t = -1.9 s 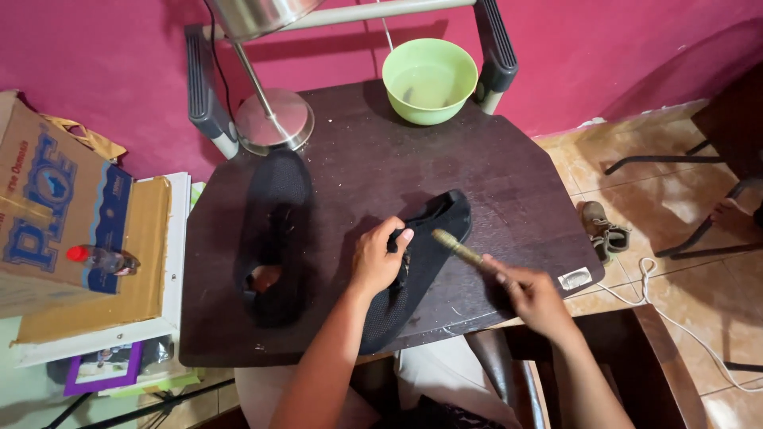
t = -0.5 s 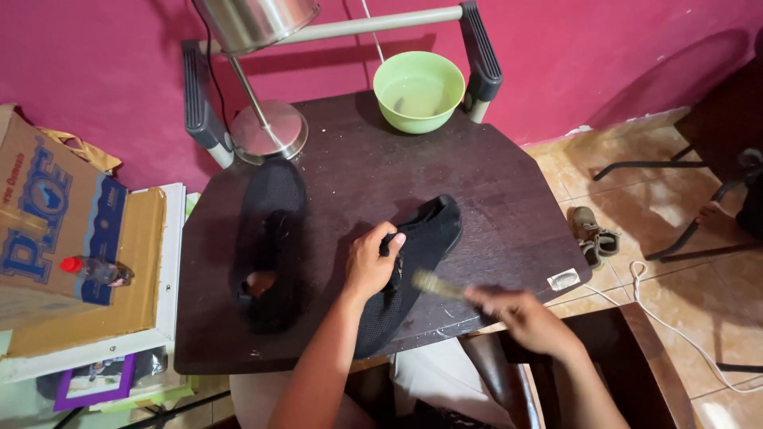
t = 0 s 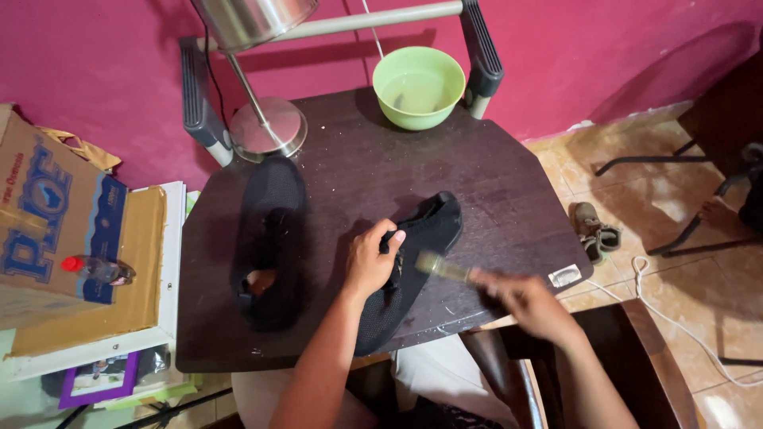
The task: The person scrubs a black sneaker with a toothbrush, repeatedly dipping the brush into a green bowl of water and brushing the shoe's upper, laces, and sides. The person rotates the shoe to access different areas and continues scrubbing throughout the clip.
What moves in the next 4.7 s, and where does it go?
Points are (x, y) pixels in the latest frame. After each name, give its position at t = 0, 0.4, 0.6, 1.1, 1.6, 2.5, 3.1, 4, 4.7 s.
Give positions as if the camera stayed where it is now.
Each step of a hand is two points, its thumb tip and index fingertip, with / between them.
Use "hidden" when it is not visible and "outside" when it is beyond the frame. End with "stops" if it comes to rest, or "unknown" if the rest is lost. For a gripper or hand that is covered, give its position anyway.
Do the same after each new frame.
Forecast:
yellow toothbrush: (458, 273) (448, 281) (440, 286) (454, 240) (463, 248) (447, 279) (468, 246) (451, 279) (541, 191)
right hand: (493, 290)/(474, 280) (494, 286)/(478, 287) (485, 283)/(470, 286) (477, 279)/(463, 284) (491, 278)/(475, 268) (478, 290)/(466, 293) (488, 281)/(473, 274) (479, 296)/(463, 285) (543, 224)/(541, 203)

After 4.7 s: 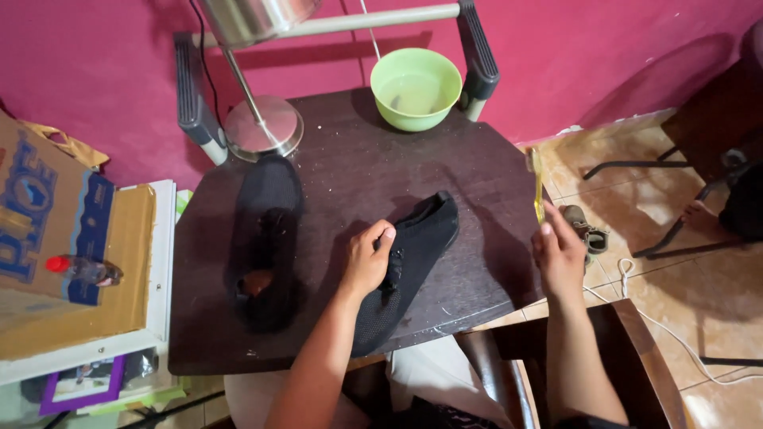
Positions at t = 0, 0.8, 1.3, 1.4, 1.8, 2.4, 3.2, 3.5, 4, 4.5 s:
black sneaker: (403, 272) (409, 284) (409, 286) (407, 285) (388, 252) stops
yellow toothbrush: (538, 191) (432, 88) (448, 95) (450, 75) (441, 88) (462, 246) (419, 261) (435, 235) (458, 229) (461, 250)
left hand: (390, 230)/(396, 236) (408, 235)/(393, 232) (412, 286)/(400, 229) (410, 277)/(396, 224) (387, 243)/(363, 207) (380, 242)/(357, 207) (381, 249)/(363, 212) (381, 249)/(362, 211) (376, 252)/(365, 214) (377, 252)/(367, 216)
right hand: (540, 223)/(538, 203) (448, 93)/(446, 86) (472, 116)/(459, 101) (469, 112)/(457, 91) (461, 116)/(449, 94) (484, 294)/(466, 260) (459, 288)/(440, 268) (454, 282)/(436, 258) (480, 280)/(459, 263) (492, 299)/(471, 268)

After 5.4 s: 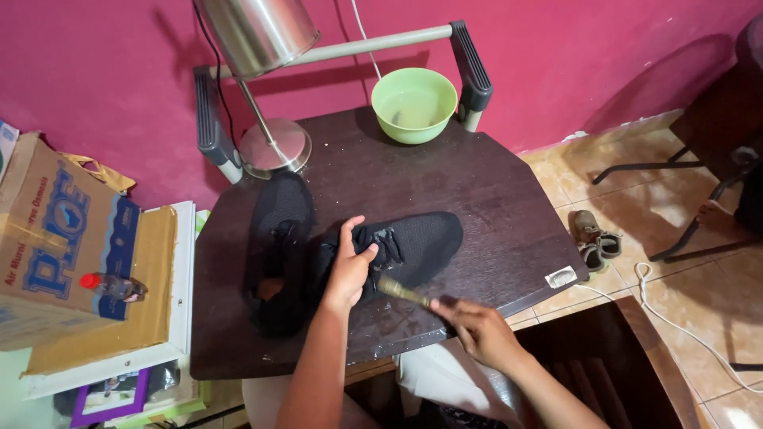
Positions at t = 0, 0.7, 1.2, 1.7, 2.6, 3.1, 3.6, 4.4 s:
yellow toothbrush: (416, 298) (432, 247) (407, 257) (415, 249) (430, 242) (458, 257) (449, 272) (482, 245)
left hand: (374, 246)/(365, 219) (377, 250)/(355, 213) stops
right hand: (466, 313)/(440, 297) (466, 290)/(447, 271) (449, 284)/(429, 256) (447, 288)/(428, 264) (465, 279)/(447, 253) (490, 302)/(468, 279) (499, 310)/(481, 272) (500, 292)/(487, 280)

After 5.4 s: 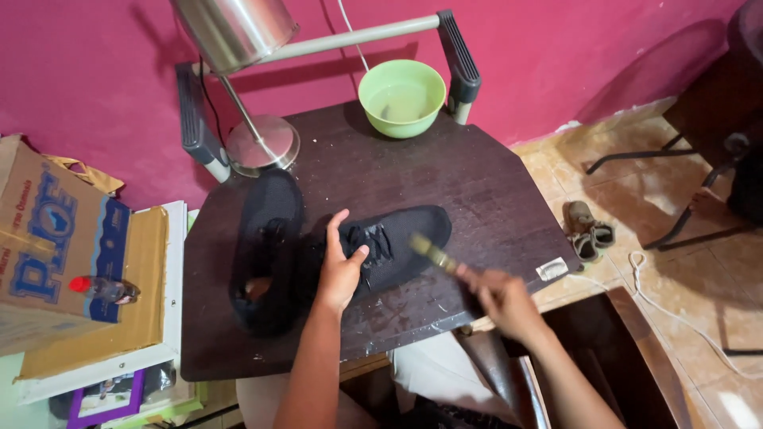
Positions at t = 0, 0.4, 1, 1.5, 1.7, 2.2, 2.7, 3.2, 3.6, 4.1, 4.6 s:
yellow toothbrush: (445, 261) (462, 250) (432, 270) (409, 284) (412, 277) (398, 298) (425, 282) (451, 255) (435, 257) stops
left hand: (367, 248)/(344, 209) (366, 247)/(343, 210) (367, 247)/(346, 210) (372, 253)/(352, 207) (365, 266)/(365, 211) (360, 269)/(368, 221) (372, 265)/(363, 218) (359, 269)/(364, 224) (360, 267)/(366, 223) (373, 264)/(361, 216) (371, 264)/(362, 215)
right hand: (482, 291)/(461, 277) (496, 285)/(480, 271) (462, 309)/(454, 313) (450, 302)/(437, 304) (446, 297)/(427, 291) (441, 309)/(422, 304) (462, 307)/(448, 309) (481, 289)/(466, 291) (467, 288)/(452, 274) stops

